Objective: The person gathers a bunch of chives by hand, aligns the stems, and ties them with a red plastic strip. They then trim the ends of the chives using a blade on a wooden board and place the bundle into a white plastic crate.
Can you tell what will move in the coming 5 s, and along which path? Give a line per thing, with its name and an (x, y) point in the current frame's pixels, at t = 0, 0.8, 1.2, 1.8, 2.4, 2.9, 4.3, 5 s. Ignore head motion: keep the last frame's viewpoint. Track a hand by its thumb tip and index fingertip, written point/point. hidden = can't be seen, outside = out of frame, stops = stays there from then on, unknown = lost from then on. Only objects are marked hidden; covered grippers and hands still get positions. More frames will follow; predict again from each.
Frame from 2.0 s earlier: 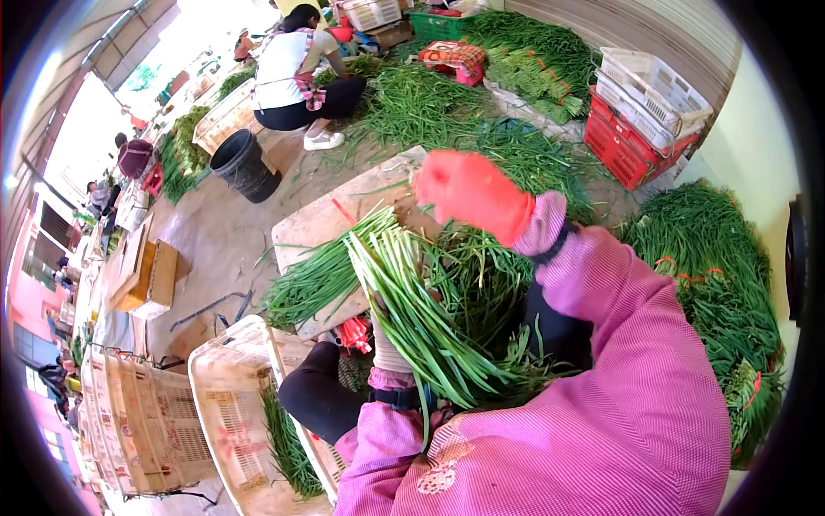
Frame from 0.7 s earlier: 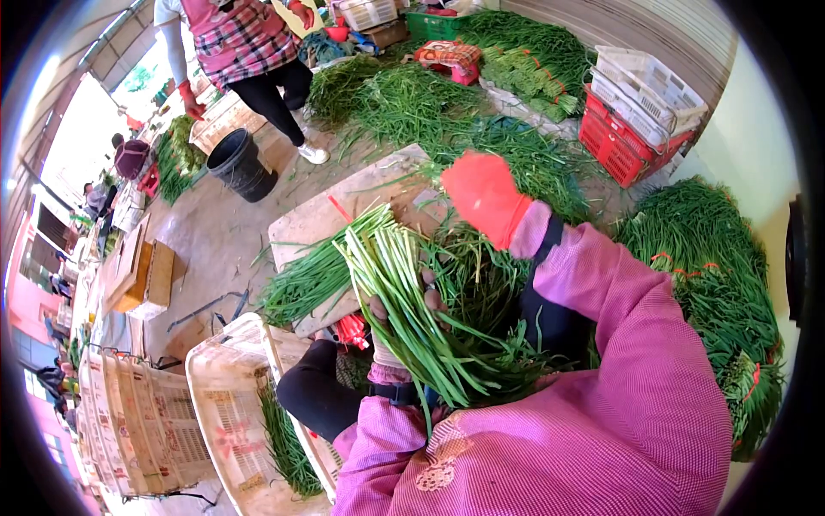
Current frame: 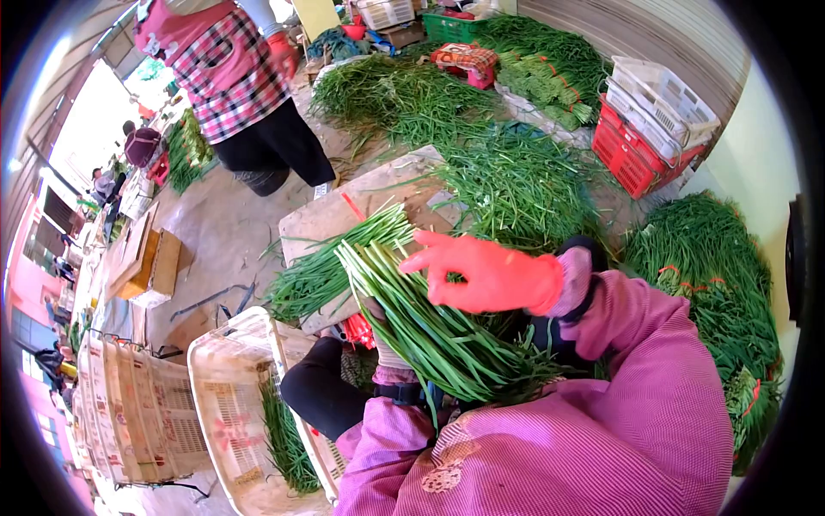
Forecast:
bunch of green chives with pale stems: (423, 322) (420, 326) (424, 325) (419, 330) (421, 330) (436, 319) (448, 316) (455, 251)
left hand: (363, 294)/(403, 261) (358, 299)/(400, 263) (366, 300)/(411, 270) (375, 301)/(412, 274) (378, 298)/(412, 276) (396, 281)/(421, 262) (460, 304)/(456, 289) (435, 269)/(398, 229)
right hand: (440, 289)/(445, 291) (426, 294)/(432, 291) (448, 272)/(444, 272) (424, 299)/(430, 296) (465, 261)/(462, 271) (446, 208)/(446, 176) (445, 180)/(449, 165) (411, 161)/(403, 153)

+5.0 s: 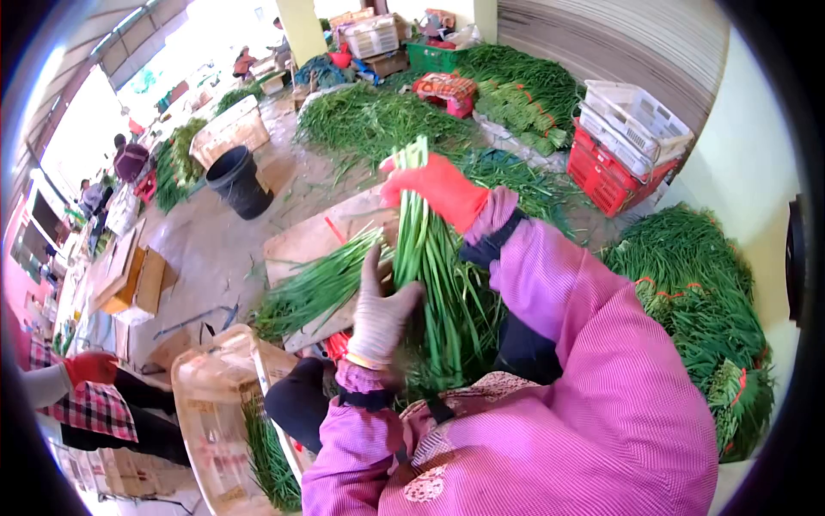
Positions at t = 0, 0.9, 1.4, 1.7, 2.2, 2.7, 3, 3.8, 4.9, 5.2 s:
bunch of green chives with pale stems: (428, 264) (460, 218) (314, 263) (342, 321) (346, 355) (352, 346) (352, 351) (326, 334) (328, 320) (331, 319)
left hand: (410, 281)/(376, 246) (322, 326)/(308, 308) (357, 243)/(287, 221) (313, 279)/(304, 267) (314, 325)/(300, 308) (326, 316)/(318, 296) (320, 321)/(315, 300) (247, 328)/(257, 319) (270, 316)/(283, 302) (275, 317)/(288, 304)
right hand: (389, 184)/(382, 177) (433, 97)/(426, 82) (244, 239)/(241, 193) (382, 237)/(367, 227) (464, 246)/(462, 247) (524, 94)/(517, 120) (512, 102)/(504, 124) (435, 209)/(425, 205) (384, 309)/(384, 297) (382, 312)/(391, 309)

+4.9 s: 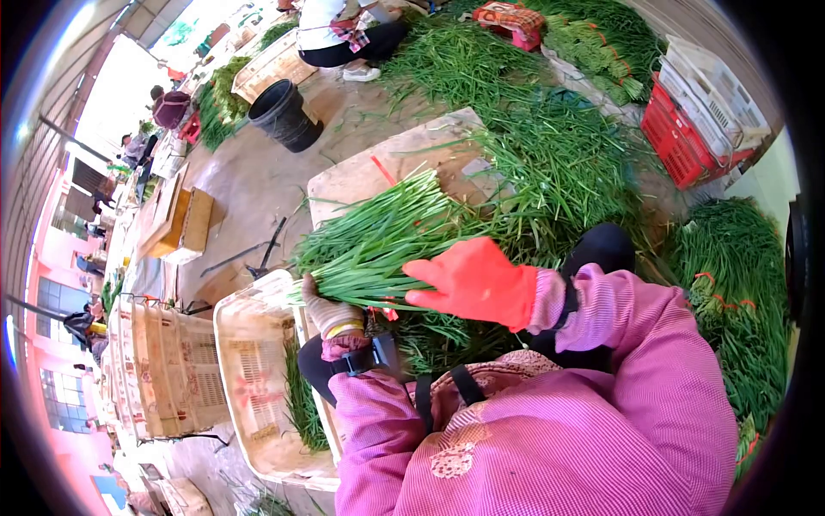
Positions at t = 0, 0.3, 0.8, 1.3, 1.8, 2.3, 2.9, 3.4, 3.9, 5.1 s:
bunch of green chives with pale stems: (367, 275) (371, 273) (370, 252) (363, 265) (340, 275) (364, 295) (359, 318) (366, 318) (372, 315) (403, 309)
left hand: (304, 271)/(320, 254) (309, 272)/(325, 256) (278, 282)/(297, 263) (277, 285)/(293, 268) (267, 310)/(281, 290) (279, 304)/(296, 281) (286, 312)/(306, 273) (291, 311)/(316, 273) (294, 310)/(312, 276) (319, 298)/(338, 279)
right hand: (422, 285)/(423, 270) (420, 285)/(430, 283) (480, 278)/(492, 259) (514, 281)/(507, 294) (707, 110)/(683, 110) (485, 179)/(482, 171) (412, 325)/(399, 308) (415, 328)/(421, 330) (435, 343)/(447, 330) (576, 256)/(559, 247)

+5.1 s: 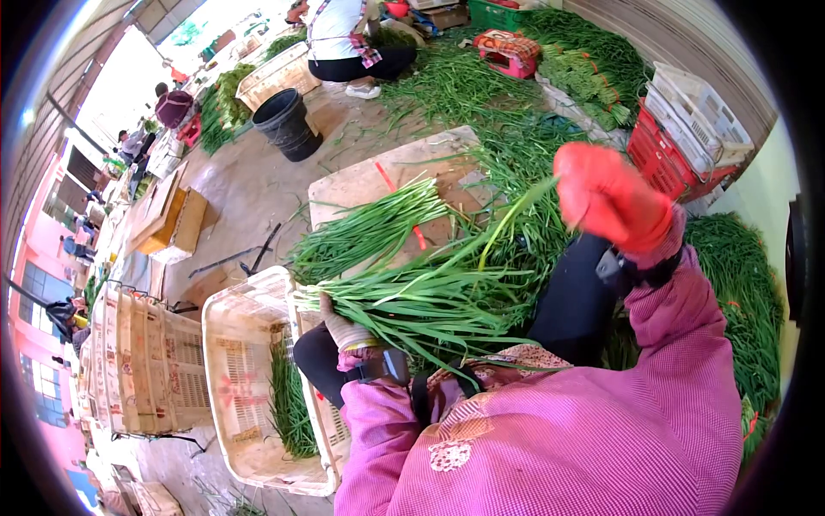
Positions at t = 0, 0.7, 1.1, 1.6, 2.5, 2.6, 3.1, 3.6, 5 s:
bunch of green chives with pale stems: (402, 303) (397, 317) (401, 292) (357, 287) (376, 223) (380, 227) (374, 229) (376, 232) (375, 235)
left hand: (321, 288)/(341, 272) (308, 291)/(326, 269) (343, 255)/(365, 234) (307, 247)/(315, 233) (397, 207)/(395, 184) (404, 213)/(400, 187) (404, 212)/(389, 186) (407, 217)/(389, 191) (401, 202)/(391, 193)
right hand: (575, 206)/(560, 208) (564, 87)/(573, 72) (392, 247)/(383, 215) (405, 307)/(387, 254) (484, 250)/(494, 251) (468, 213)/(476, 218) (429, 179)/(434, 183) (460, 147)/(452, 145) (415, 203)/(416, 207)

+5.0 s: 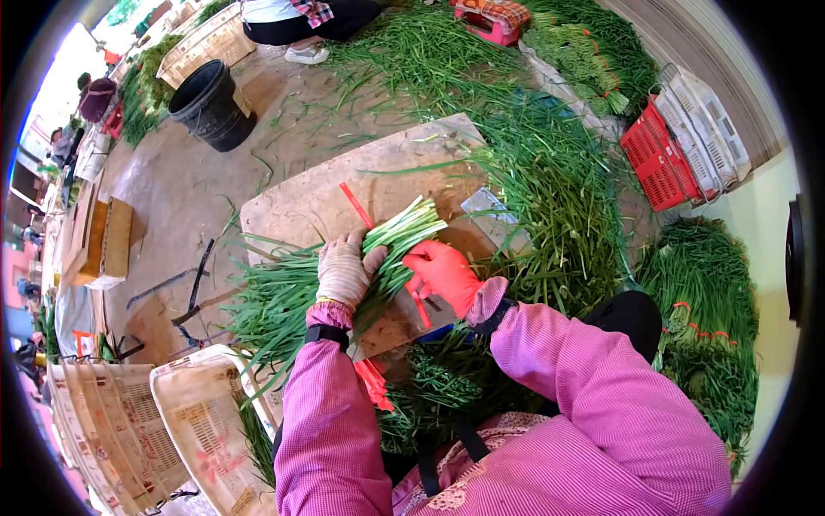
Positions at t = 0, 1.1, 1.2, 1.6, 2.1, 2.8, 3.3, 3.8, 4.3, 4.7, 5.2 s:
bunch of green chives with pale stems: (342, 277) (337, 280) (335, 280) (328, 287) (309, 277) stops
white plastic crate: (217, 432) (217, 432) (217, 432) (217, 432) (217, 432) (222, 482) (230, 467) (228, 465) stops
left hand: (384, 247)/(365, 228) (396, 296)/(367, 237) (396, 292)/(367, 237) (393, 285)/(367, 238) (307, 348)/(266, 302) (322, 491)/(306, 486) (349, 469)/(315, 461) (293, 472)/(287, 472) (282, 483)/(274, 479) (289, 481)/(277, 480) (297, 484)/(274, 481)
right hand: (409, 255)/(407, 255) (446, 190)/(432, 179) (429, 193)/(413, 175) (416, 198)/(409, 173) (378, 288)/(349, 239) (237, 411)/(217, 399) (243, 405)/(234, 397) stops

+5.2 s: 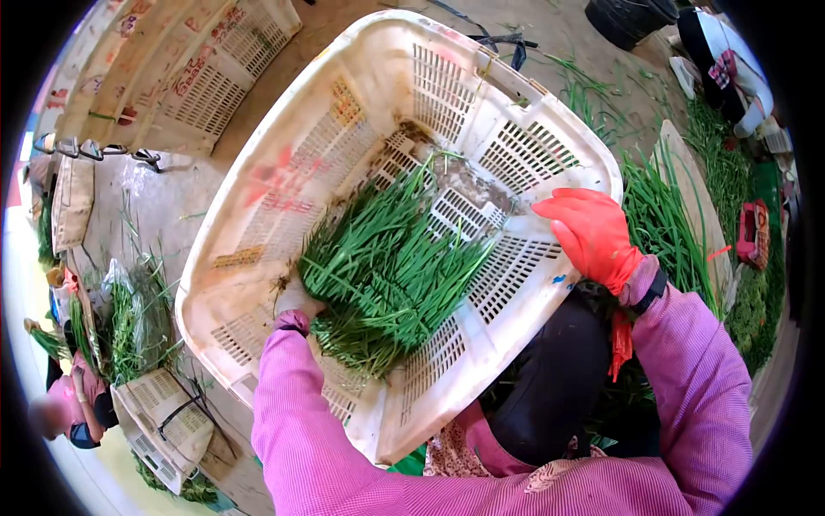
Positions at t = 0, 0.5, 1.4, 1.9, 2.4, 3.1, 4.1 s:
white plastic crate: (393, 232) (411, 224) (406, 243) (407, 250) (388, 266) (418, 328) (418, 328)
bunch of leafy green chives: (342, 252) (351, 244) (328, 254) (316, 266) (276, 311) (289, 464) outside
left hand: (326, 305)/(294, 269) (325, 295)/(304, 275) (314, 299)/(310, 292) (285, 306)/(288, 314) (250, 346)/(274, 345) (306, 510)/(336, 480) outside
right hand: (557, 221)/(546, 205) (558, 221)/(548, 205) (559, 221)/(551, 207) (560, 221)/(552, 207) (550, 222)/(550, 206) (397, 474)/(383, 453) outside

